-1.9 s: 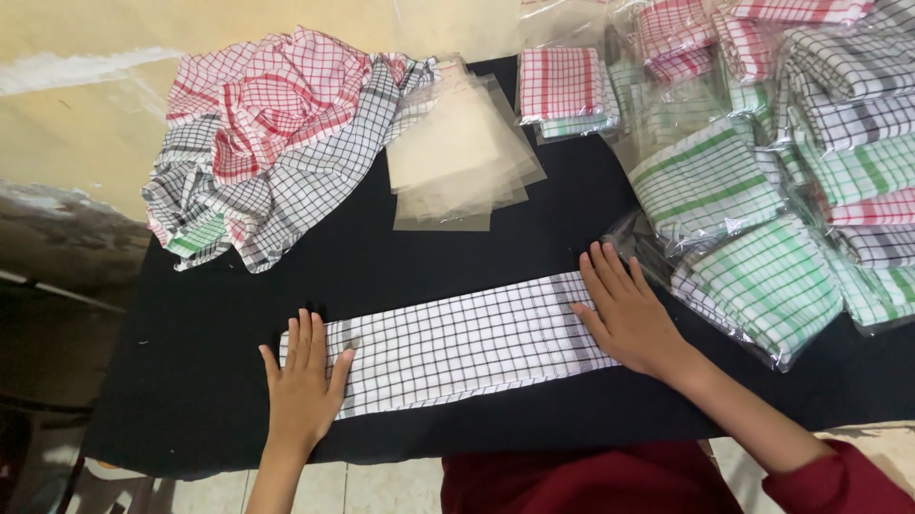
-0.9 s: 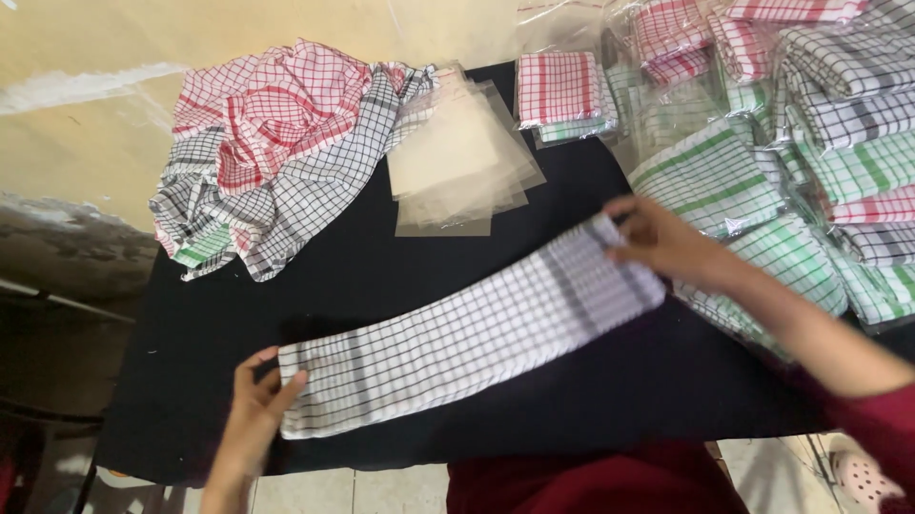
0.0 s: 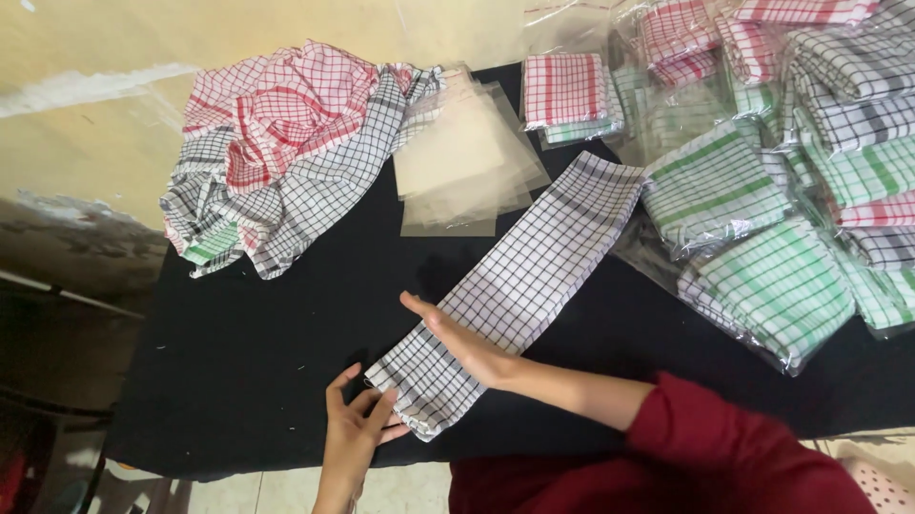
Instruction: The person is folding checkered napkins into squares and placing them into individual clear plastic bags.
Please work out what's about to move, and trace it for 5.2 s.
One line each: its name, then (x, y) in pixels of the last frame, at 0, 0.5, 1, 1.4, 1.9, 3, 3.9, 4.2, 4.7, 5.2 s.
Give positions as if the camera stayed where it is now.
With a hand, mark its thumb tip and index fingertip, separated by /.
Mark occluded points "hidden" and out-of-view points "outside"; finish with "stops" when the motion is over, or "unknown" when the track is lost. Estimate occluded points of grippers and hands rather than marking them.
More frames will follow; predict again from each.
black-and-white checkered napkin: (508, 291) (522, 273) (544, 259) (548, 258) (548, 257) (534, 261) (542, 250) (545, 238) (541, 249) (524, 267)
left hand: (392, 390)/(361, 367) (411, 356)/(385, 324) (439, 336)/(441, 313) (496, 354)/(461, 300) (497, 355)/(463, 299) (436, 287)/(464, 309) (522, 294)/(513, 252) (535, 309)/(512, 254) (482, 259)/(468, 249) (477, 284)/(492, 304)
right hand: (431, 316)/(402, 296) (434, 308)/(411, 306) (472, 300)/(460, 259) (476, 295)/(467, 244) (475, 349)/(465, 289) (485, 340)/(466, 301) (559, 272)/(551, 269) (536, 323)/(525, 271) (550, 341)/(533, 271) (550, 334)/(522, 281)

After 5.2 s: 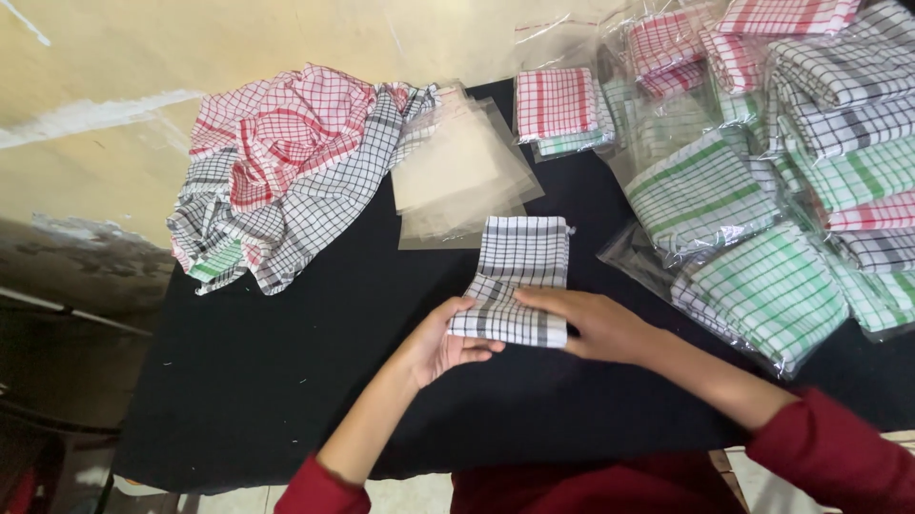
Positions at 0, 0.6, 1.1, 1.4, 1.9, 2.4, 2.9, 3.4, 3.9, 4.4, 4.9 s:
black-and-white checkered napkin: (518, 280) (530, 252) (528, 252) (527, 255) (520, 253) (520, 253) (520, 253) (520, 253) (520, 253) (520, 253) (528, 261)
clear plastic bag: hidden hidden hidden hidden (454, 162) (451, 172) (462, 183) (592, 309) (549, 287) (527, 299) (519, 311)
left hand: (474, 297)/(489, 316) (512, 239)/(513, 231) (538, 259)/(525, 223) (536, 262)/(518, 221) (456, 230)/(454, 213) (447, 229)/(446, 225) (495, 228)/(494, 228) (589, 406)/(583, 389) (503, 266)/(441, 216) (490, 254)/(504, 252) (490, 263)/(508, 264)
right hand: (548, 345)/(518, 293) (539, 249)/(544, 241) (539, 250)/(540, 208) (534, 270)/(545, 226) (537, 256)/(542, 213) (547, 247)/(543, 208) (603, 200)/(574, 212) (572, 260)/(574, 225) (567, 247)/(568, 191) (569, 220)/(564, 204) (537, 258)/(553, 245)

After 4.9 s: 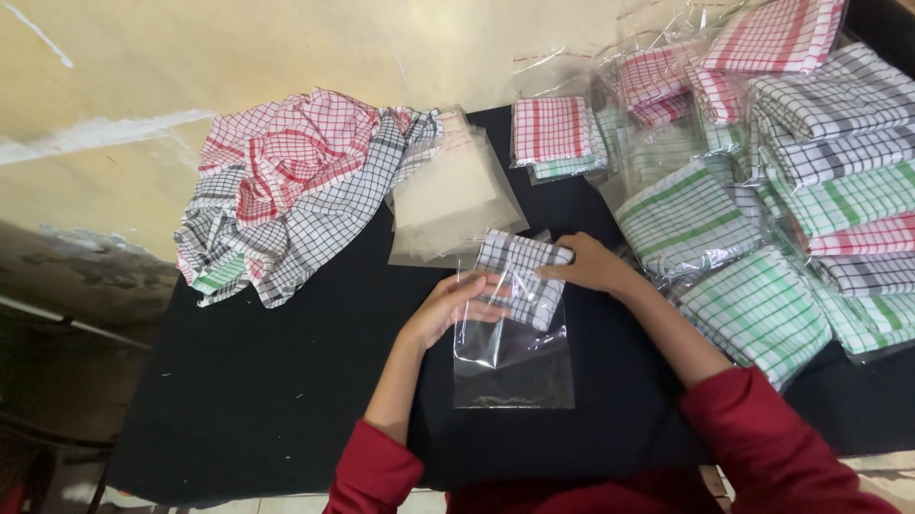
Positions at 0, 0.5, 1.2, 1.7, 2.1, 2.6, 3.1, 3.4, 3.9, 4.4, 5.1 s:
black-and-white checkered napkin: (522, 277) (562, 188) (534, 172) (523, 217) (523, 236) (538, 251) (532, 280) (528, 281) (516, 293) (504, 325) (523, 296)
clear plastic bag: (513, 326) (515, 313) (524, 323) (527, 329) (520, 342) (512, 331) (511, 339) (517, 327) (518, 317) (505, 310) (520, 289)
left hand: (486, 279)/(503, 280) (490, 281)/(503, 277) (500, 294)/(511, 286) (501, 297)/(513, 284) (502, 290)/(514, 266) (492, 276)/(504, 263) (499, 287)/(504, 261) (501, 297)/(504, 266) (483, 282)/(496, 261) (473, 278)/(491, 246) (485, 263)/(433, 231)
right hand: (531, 275)/(547, 262) (581, 202)/(611, 125) (566, 145)/(595, 14) (532, 193)/(535, 97) (539, 209)/(540, 129) (541, 221)/(525, 136) (527, 267)/(482, 206) (521, 261)/(478, 195) (506, 261)/(481, 220) (495, 296)/(458, 258) (511, 202)/(504, 168)

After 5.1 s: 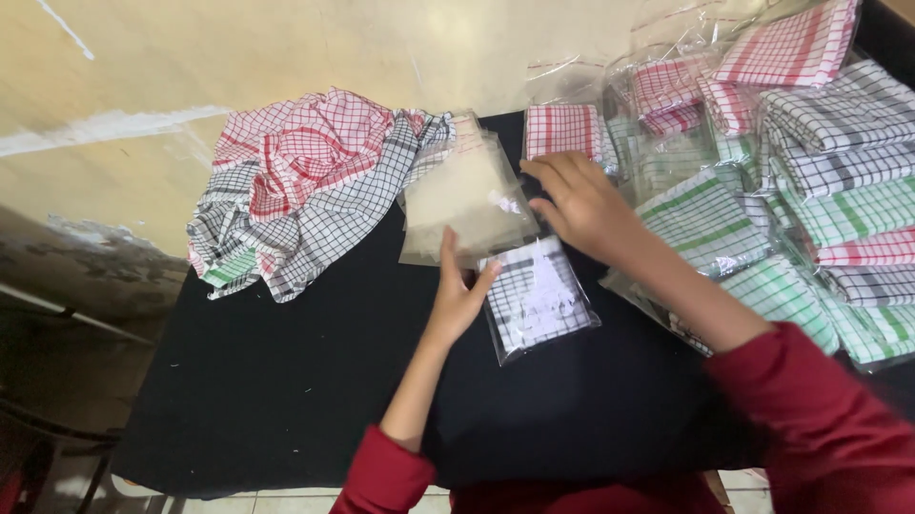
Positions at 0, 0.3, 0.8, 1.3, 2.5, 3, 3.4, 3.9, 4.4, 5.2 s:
black-and-white checkered napkin: (538, 296) (533, 297) (526, 304) (539, 299) (570, 158) (585, 142) stops
clear plastic bag: (535, 288) (530, 291) (524, 298) (536, 293) (570, 143) (583, 130) stops
black-and-white checkered napkin: (343, 213) (343, 213) (343, 213) (343, 213) (343, 213) (330, 205) (352, 227) (406, 210) (461, 242) (486, 365)
left hand: (500, 262)/(448, 230) (517, 282)/(498, 247) (538, 312)/(504, 263) (518, 287)/(501, 259) (333, 274)/(311, 255) (315, 251)/(314, 250) (457, 251)/(457, 247) (397, 258)/(389, 224) (381, 312)/(394, 299) (337, 315)/(298, 313)
right hand: (528, 202)/(523, 169) (519, 264)/(514, 236) (517, 286)/(513, 248) (533, 255)/(518, 236) (598, 126)/(636, 81) (562, 174)/(557, 146) (462, 273)/(437, 232) (530, 216)/(505, 197) (669, 242)/(609, 239) (545, 237)/(540, 227)

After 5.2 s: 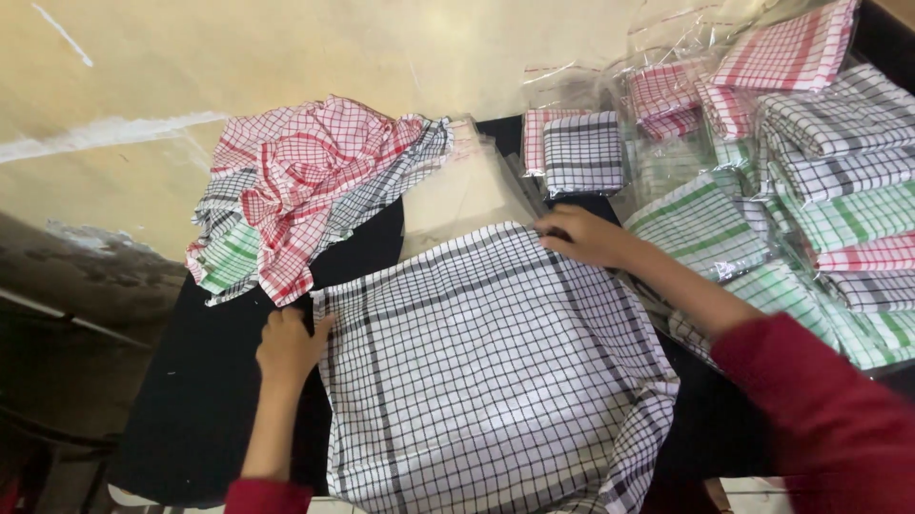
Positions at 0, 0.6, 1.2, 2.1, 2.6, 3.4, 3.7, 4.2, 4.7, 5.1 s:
black-and-white checkered napkin: (483, 371) (466, 354) (463, 343) (468, 344) (471, 345) (471, 345) (471, 345) (471, 345) (471, 345) (482, 347)
left hand: (336, 321)/(297, 319) (293, 249)/(285, 241) (334, 241)/(307, 232) (309, 447)/(282, 440) (509, 409)/(470, 362) (479, 348)/(458, 310) (413, 336)/(396, 306) (437, 267)/(430, 245) (365, 254)/(353, 237) (332, 251)/(320, 234)
right hand: (541, 243)/(537, 233) (524, 207)/(528, 200) (550, 198)/(548, 193) (693, 475)/(689, 456) (495, 433)/(492, 370) (490, 342)/(488, 299) (514, 324)/(516, 284) (486, 275)/(483, 238) (530, 225)/(527, 202) (567, 202)/(564, 183)

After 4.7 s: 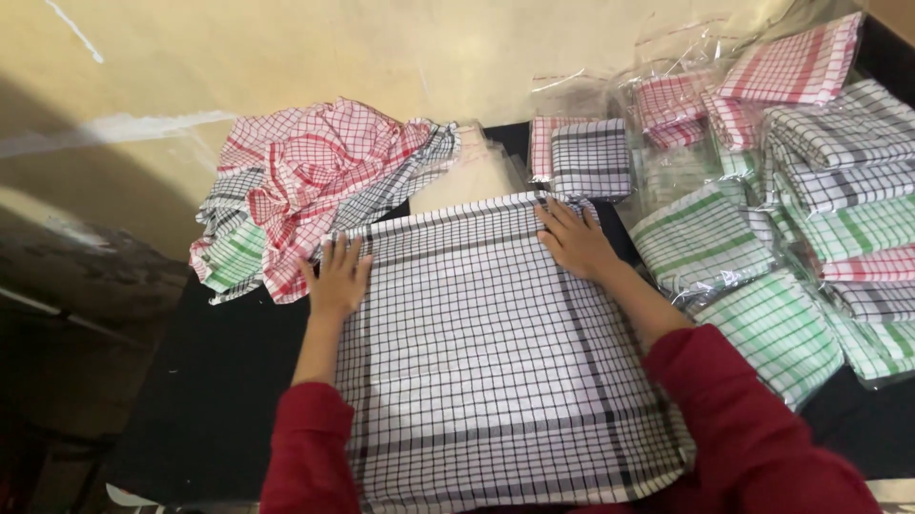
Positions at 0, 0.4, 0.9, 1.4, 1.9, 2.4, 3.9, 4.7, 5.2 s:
black-and-white checkered napkin: (486, 351) (490, 349) (486, 348) (478, 324) (467, 330) (467, 384) (474, 388) stops
left hand: (373, 255)/(360, 238) (339, 251)/(327, 235) (334, 241)/(322, 241) (318, 213)/(309, 213) (281, 270)/(275, 273) (282, 477)/(289, 461) (355, 428)/(326, 387) (430, 349)/(417, 315) (349, 344)/(337, 318)
right hand: (538, 232)/(535, 209) (574, 209)/(571, 191) (576, 202)/(572, 192) (573, 178)/(579, 164) (604, 202)/(609, 197) (666, 425)/(654, 418) (601, 397)/(604, 339) (519, 342)/(517, 299) (569, 318)/(578, 281)

